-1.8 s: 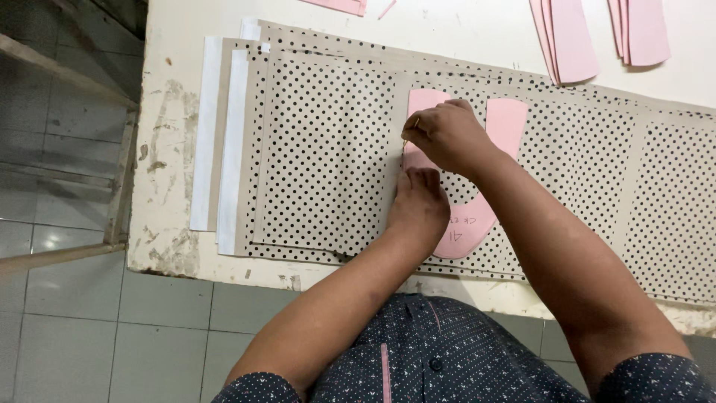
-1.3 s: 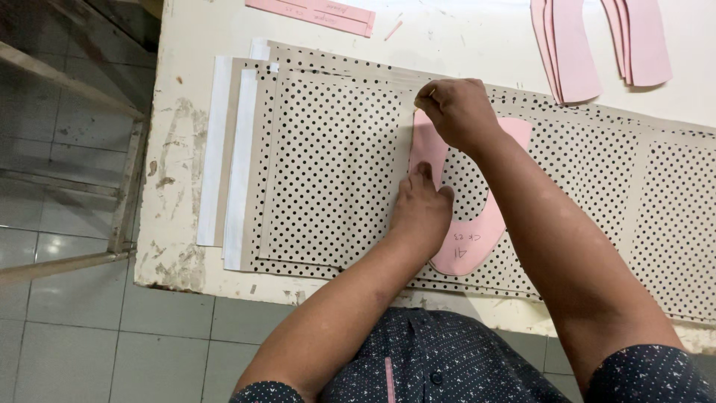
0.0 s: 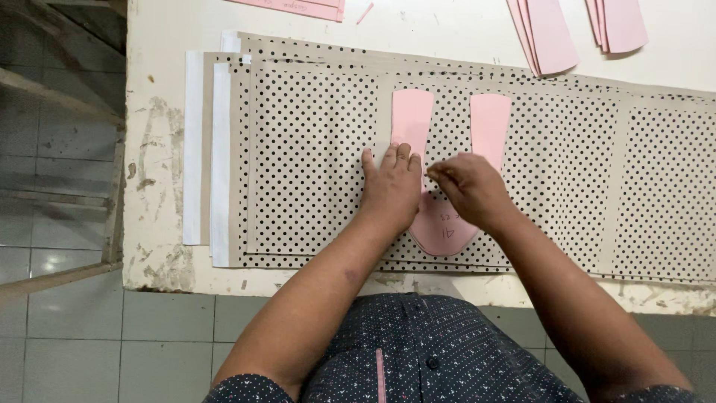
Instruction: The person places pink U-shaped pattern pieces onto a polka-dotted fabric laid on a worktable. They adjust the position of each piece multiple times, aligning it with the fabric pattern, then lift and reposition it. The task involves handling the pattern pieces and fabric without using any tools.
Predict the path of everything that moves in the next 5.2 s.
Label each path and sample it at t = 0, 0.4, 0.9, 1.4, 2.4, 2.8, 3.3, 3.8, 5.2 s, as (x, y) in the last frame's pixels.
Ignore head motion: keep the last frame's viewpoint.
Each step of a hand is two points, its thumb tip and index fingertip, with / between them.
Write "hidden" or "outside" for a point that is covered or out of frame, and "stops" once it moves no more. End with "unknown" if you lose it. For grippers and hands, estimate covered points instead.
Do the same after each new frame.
pink U-shaped pattern piece: (445, 222) (440, 223) (451, 221) (458, 222) (463, 222) (462, 222) (463, 222) (461, 223) (448, 224)
thin gold marking pen: (436, 171) (449, 200) (480, 186) (486, 131) (491, 96) (493, 86) (533, 91) (534, 103) (465, 265)
left hand: (411, 202)/(412, 157) (417, 206)/(408, 156) (412, 195)/(406, 164) (432, 195)/(453, 160) (426, 208)/(468, 159) (428, 202)/(467, 157) (430, 207)/(470, 157) (433, 203)/(468, 157) (419, 183)/(444, 148)
right hand: (432, 176)/(433, 173) (447, 206)/(447, 200) (470, 190)/(474, 188) (477, 135)/(479, 134) (477, 101)/(480, 100) (477, 91)/(480, 88) (515, 92)/(517, 91) (517, 103)/(518, 103) (459, 268)/(460, 263)

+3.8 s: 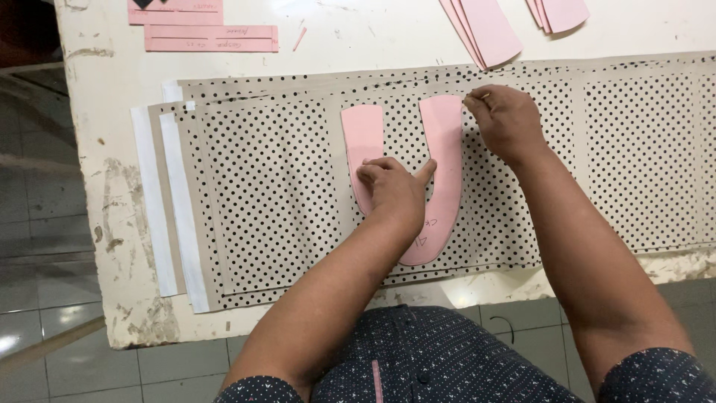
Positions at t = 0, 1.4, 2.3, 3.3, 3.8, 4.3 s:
pink U-shaped pattern piece: (434, 226) (422, 228) (414, 251) (461, 230) (576, 181) (535, 216)
thin gold marking pen: (483, 95) (444, 267) (366, 200) hidden hidden hidden
left hand: (403, 211)/(430, 158) (386, 192)/(404, 154) (361, 183)/(368, 184) (334, 236)/(315, 206) (331, 234)/(314, 202) (240, 224)/(202, 209)
right hand: (467, 98)/(469, 97) (437, 272)/(438, 266) (365, 207)/(367, 202) (502, 171)/(511, 165) (714, 167)/outside (676, 221)/(676, 223)

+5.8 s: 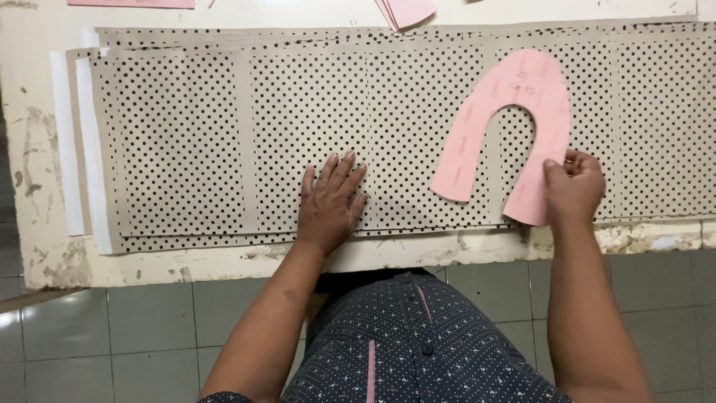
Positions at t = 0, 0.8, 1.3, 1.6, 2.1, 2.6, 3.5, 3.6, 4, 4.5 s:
pink U-shaped pattern piece: (520, 87) (429, 91) stops
left hand: (364, 197)/(361, 168) (376, 186)/(372, 153) (370, 187)/(366, 154) (366, 185)/(364, 154) (371, 181)/(368, 148) (369, 192)/(368, 162) (370, 196)/(367, 165) (368, 197)/(366, 167) (376, 214)/(363, 173) (375, 222)/(372, 189)
right hand: (548, 154)/(562, 146) (479, 148)/(488, 137) (490, 183)/(495, 168) (481, 211)/(489, 185) (477, 212)/(486, 180) (481, 208)/(484, 187) (486, 209)/(486, 185) (498, 203)/(496, 183) (487, 210)/(490, 194) (477, 216)/(484, 189)

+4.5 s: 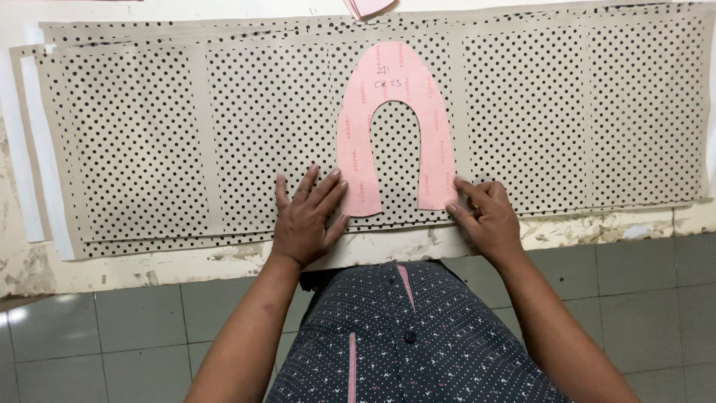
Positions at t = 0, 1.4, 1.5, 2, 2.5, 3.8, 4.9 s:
left hand: (347, 218)/(343, 184) (344, 213)/(345, 188) (344, 214)/(344, 189) (344, 213)/(345, 188) (344, 213)/(345, 187) (344, 203)/(344, 186) (346, 189)/(343, 153)
right hand: (450, 209)/(457, 182) (450, 206)/(457, 183) (450, 207)/(456, 183) (450, 206)/(456, 182) (449, 206)/(456, 182) (449, 205)/(456, 180) (459, 180)/(473, 152)

